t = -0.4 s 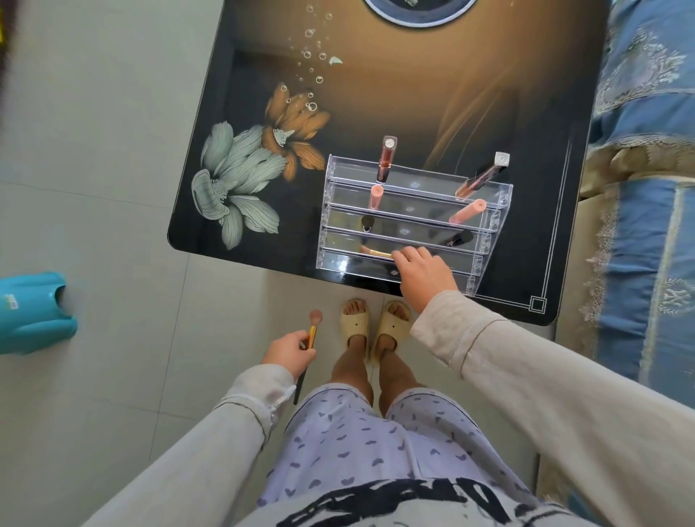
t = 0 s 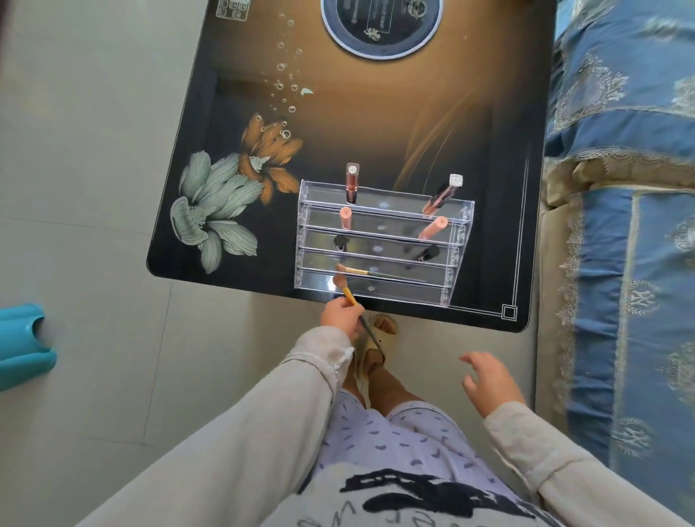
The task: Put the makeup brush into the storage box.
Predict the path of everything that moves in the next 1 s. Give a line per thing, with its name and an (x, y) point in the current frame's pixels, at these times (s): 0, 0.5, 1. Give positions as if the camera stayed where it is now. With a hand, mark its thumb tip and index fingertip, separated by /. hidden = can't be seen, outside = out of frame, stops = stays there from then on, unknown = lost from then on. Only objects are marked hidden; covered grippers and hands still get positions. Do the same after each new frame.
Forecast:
makeup brush with gold ferrule and fluffy pink-brown head: (357, 311) (377, 292) (375, 293)
left hand: (359, 310)/(366, 313) (385, 284)/(384, 296) (377, 287)/(378, 300)
right hand: (468, 373)/(460, 355) (495, 401)/(487, 395) (486, 395)/(478, 391)

